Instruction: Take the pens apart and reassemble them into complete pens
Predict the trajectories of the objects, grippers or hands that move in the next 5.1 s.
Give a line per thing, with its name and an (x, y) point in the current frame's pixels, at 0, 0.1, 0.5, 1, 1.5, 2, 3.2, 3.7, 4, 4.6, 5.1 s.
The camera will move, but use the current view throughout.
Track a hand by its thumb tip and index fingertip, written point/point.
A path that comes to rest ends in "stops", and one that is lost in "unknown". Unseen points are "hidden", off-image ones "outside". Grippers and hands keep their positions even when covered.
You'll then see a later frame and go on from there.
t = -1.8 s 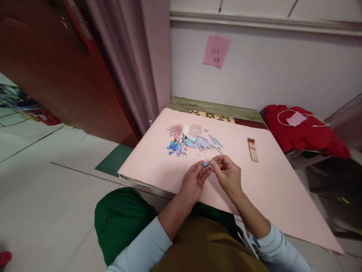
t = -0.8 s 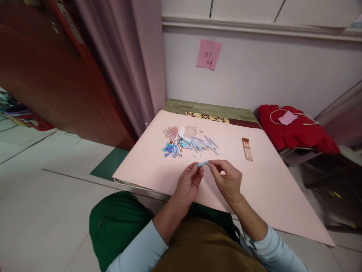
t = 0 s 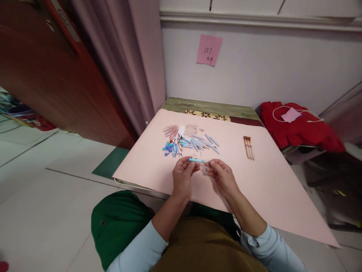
light blue pen barrel: (197, 160) (196, 160) (201, 165) (207, 171) (201, 166) (215, 156) (197, 138) (201, 136) (201, 136) (205, 140) (203, 136)
left hand: (196, 161)/(190, 159) (195, 161)/(190, 159) (204, 169)/(201, 164) (209, 174)/(206, 168) (198, 165)/(197, 163) (194, 160)/(198, 161) (194, 139)/(195, 139) (197, 136)/(195, 137) (197, 136)/(195, 137) (198, 139)/(200, 140) (198, 140)/(197, 139)
right hand: (210, 161)/(211, 163) (210, 162)/(210, 164) (207, 166)/(206, 168) (206, 169)/(202, 172) (205, 168)/(208, 166) (213, 159)/(213, 155) (202, 143)/(206, 124) (202, 138)/(202, 136) (206, 136)/(207, 136) (208, 141)/(208, 141) (213, 141)/(229, 122)

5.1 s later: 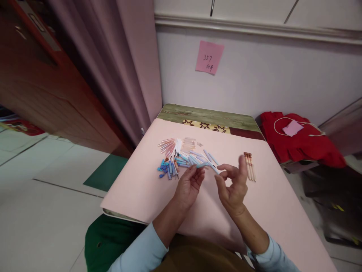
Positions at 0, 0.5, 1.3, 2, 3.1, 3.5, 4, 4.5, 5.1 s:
light blue pen barrel: (204, 165) (208, 169) (203, 175) (189, 172) (205, 169) (206, 171) (207, 168) (206, 171) (202, 175)
left hand: (197, 167)/(197, 166) (204, 168)/(204, 167) (207, 176)/(204, 174) (186, 171)/(187, 172) (200, 167)/(202, 165) (202, 169)/(204, 168) (200, 170)/(203, 167) (206, 174)/(201, 170) (207, 181)/(200, 176)
right hand: (215, 175)/(234, 157) (215, 174)/(216, 160) (208, 174)/(206, 174) (202, 167)/(201, 166) (210, 165)/(208, 165) (209, 179)/(204, 166) (211, 165)/(211, 164) (207, 165)/(206, 162) (206, 173)/(201, 171)

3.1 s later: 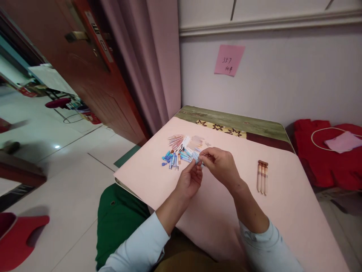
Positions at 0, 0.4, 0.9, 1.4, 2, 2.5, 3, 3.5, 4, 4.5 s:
light blue pen barrel: (199, 162) (197, 163) (200, 161) (197, 162) (190, 164) (180, 161) (186, 160) (181, 158) (183, 168) (175, 177)
left hand: (196, 160)/(198, 159) (195, 162)/(197, 161) (194, 162)/(198, 161) (196, 166)/(193, 162) (191, 169)/(187, 164) (182, 161)/(178, 157) (191, 163)/(189, 158) (183, 159)/(182, 157) (181, 164)/(182, 165) (177, 174)/(176, 174)
right hand: (202, 157)/(201, 158) (196, 169)/(195, 157) (200, 156)/(202, 156) (197, 156)/(199, 154) (194, 163)/(193, 162) (184, 170)/(186, 171) (193, 169)/(194, 170) (202, 169)/(201, 171) (185, 175)/(187, 164) (171, 178)/(171, 174)

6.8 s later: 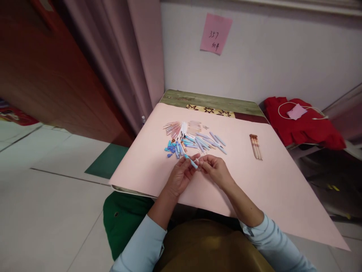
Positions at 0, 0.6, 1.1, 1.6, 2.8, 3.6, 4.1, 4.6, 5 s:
light blue pen barrel: (192, 162) (186, 159) (187, 160) (185, 159) (192, 170) (197, 179) (190, 167) (187, 158) (189, 156)
left hand: (191, 159)/(191, 158) (184, 156)/(185, 155) (185, 156)/(187, 155) (180, 156)/(182, 154) (191, 168)/(190, 167) (190, 171)/(195, 174) (185, 164)/(189, 163) (182, 156)/(186, 154) (184, 155)/(188, 154)
right hand: (199, 162)/(199, 165) (206, 159)/(203, 159) (197, 157)/(194, 160) (196, 164)/(195, 164) (203, 173)/(205, 169) (204, 185)/(205, 184) (210, 169)/(210, 165) (203, 157)/(202, 158) (205, 151)/(204, 151)

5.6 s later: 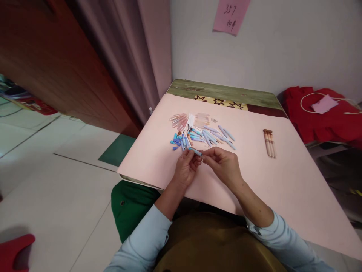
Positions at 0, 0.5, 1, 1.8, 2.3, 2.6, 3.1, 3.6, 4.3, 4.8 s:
light blue pen barrel: (196, 152) (188, 148) (191, 150) (191, 150) (185, 150) (192, 154) (191, 153) (194, 154) (176, 142) (194, 139)
left hand: (195, 150)/(194, 152) (187, 148)/(190, 146) (189, 148)/(192, 146) (188, 150)/(191, 147) (183, 151)/(188, 149) (188, 151)/(192, 150) (188, 150)/(191, 152) (191, 152)/(193, 152) (174, 144)/(177, 141) (191, 139)/(192, 136)
right hand: (202, 157)/(203, 155) (218, 143)/(219, 147) (211, 154)/(209, 152) (212, 150)/(212, 148) (196, 159)/(196, 156) (200, 158)/(196, 157) (196, 159)/(198, 154) (198, 160)/(200, 156) (224, 148)/(223, 151) (223, 141)/(223, 143)

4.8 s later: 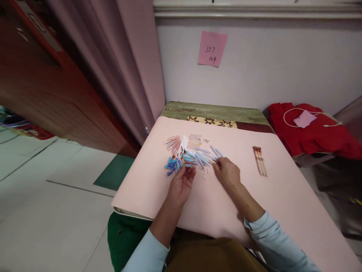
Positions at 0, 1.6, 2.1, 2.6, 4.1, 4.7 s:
light blue pen barrel: (188, 165) (189, 180) (191, 180) (183, 182) (179, 182) (182, 183)
left hand: (185, 166)/(185, 163) (192, 182)/(193, 178) (192, 183)/(193, 179) (185, 187)/(186, 182) (181, 184)/(184, 178) (184, 186)/(185, 180)

